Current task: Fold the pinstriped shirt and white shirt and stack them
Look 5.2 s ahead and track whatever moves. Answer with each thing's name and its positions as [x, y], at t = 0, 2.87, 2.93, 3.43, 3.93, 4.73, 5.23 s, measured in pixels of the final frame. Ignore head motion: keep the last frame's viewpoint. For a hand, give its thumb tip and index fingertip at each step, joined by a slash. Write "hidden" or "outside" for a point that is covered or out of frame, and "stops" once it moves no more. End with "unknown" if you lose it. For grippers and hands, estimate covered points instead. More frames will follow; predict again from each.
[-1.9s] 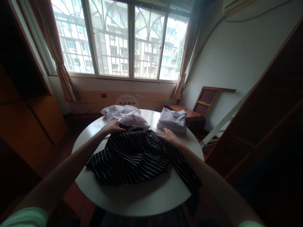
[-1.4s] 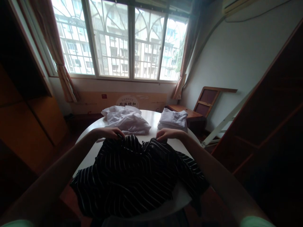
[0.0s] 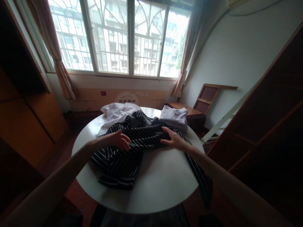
black pinstriped shirt: [138, 144] [141, 164] [141, 164] [141, 168] [144, 168] [146, 172] [145, 172]
left hand: [123, 134]/[129, 144] [111, 132]/[109, 133] [116, 136]/[115, 135] [131, 162]/[132, 163] [128, 138]/[127, 130] [109, 137]/[110, 132] [126, 137]/[126, 140]
right hand: [162, 140]/[161, 129] [165, 122]/[164, 118] [163, 124]/[163, 119] [164, 146]/[162, 146] [163, 141]/[166, 130] [171, 136]/[169, 136] [161, 137]/[160, 139]

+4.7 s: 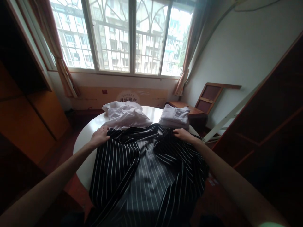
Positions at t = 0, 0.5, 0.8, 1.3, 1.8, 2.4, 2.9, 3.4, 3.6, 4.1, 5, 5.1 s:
left hand: [111, 136]/[112, 131] [128, 136]/[128, 139] [139, 137]/[143, 132] [135, 135]/[133, 132] [137, 131]/[137, 132] [148, 138]/[146, 135] [145, 135]/[144, 134] [144, 136]/[145, 133] [143, 136]/[144, 132] [144, 135]/[145, 134] [144, 132]/[144, 134] [144, 132]/[144, 133]
right hand: [174, 136]/[171, 136] [164, 136]/[162, 138] [158, 138]/[165, 133] [161, 136]/[166, 134] [169, 137]/[170, 139] [169, 136]/[165, 137] [150, 135]/[146, 134] [144, 131]/[143, 130] [145, 135]/[144, 133] [148, 133]/[146, 132] [146, 134]/[145, 134] [146, 134]/[145, 133]

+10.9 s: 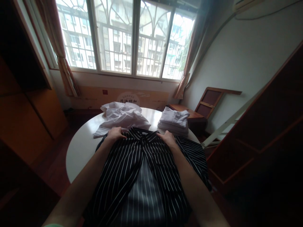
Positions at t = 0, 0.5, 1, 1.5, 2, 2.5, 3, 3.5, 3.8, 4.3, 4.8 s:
black pinstriped shirt: [144, 174] [142, 165] [143, 163] [144, 165] stops
left hand: [126, 137]/[123, 134] [119, 120]/[118, 118] [139, 136]/[140, 135] [141, 137]/[141, 136] [143, 132]/[143, 132] [143, 136]/[144, 135] stops
right hand: [157, 134]/[163, 133] [165, 120]/[165, 122] [143, 136]/[145, 135] [147, 135]/[146, 135] [150, 134]/[147, 133] [148, 135]/[150, 135] [147, 136]/[147, 136] [148, 138]/[146, 138] [148, 137]/[148, 137] [146, 134]/[146, 134] [145, 135]/[145, 136]

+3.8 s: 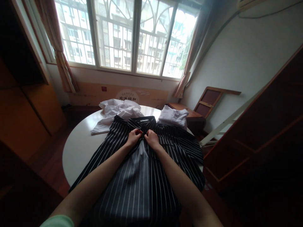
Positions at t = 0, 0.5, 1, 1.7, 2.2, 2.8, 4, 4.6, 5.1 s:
left hand: [141, 134]/[143, 133] [142, 134]/[142, 132] [142, 134]/[141, 132] [143, 132]/[142, 132] [141, 133]/[139, 132] [141, 134]/[139, 133] [139, 138]/[138, 135] [139, 144]/[136, 142] [144, 141]/[142, 141]

